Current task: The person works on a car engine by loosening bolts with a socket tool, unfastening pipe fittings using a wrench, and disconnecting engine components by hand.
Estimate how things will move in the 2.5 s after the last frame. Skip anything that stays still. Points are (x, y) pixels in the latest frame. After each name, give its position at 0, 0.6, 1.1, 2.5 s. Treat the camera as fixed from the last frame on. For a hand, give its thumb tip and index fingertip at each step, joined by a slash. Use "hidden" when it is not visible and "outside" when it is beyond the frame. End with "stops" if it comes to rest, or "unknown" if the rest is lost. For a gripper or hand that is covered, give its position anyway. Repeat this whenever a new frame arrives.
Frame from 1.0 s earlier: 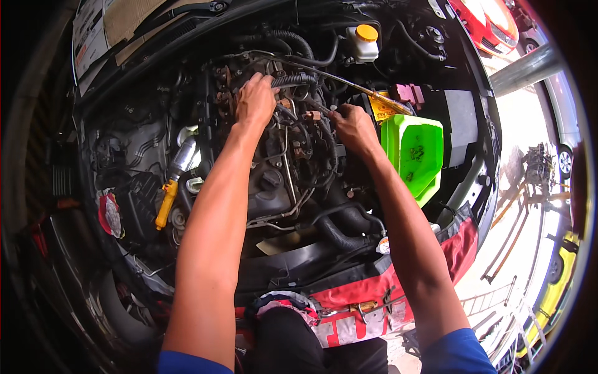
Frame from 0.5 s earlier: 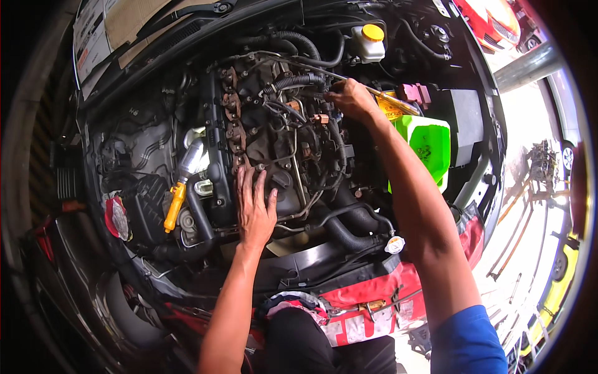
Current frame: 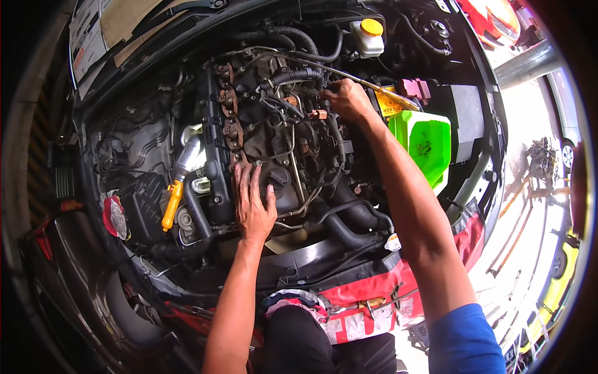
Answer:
left hand: (270, 186)/(258, 165) (339, 136)/(325, 105) (380, 89)/(357, 97) (243, 307)/(237, 300)
right hand: (322, 93)/(328, 95) (361, 86)/(340, 87) (371, 88)/(351, 81) (422, 253)/(417, 244)

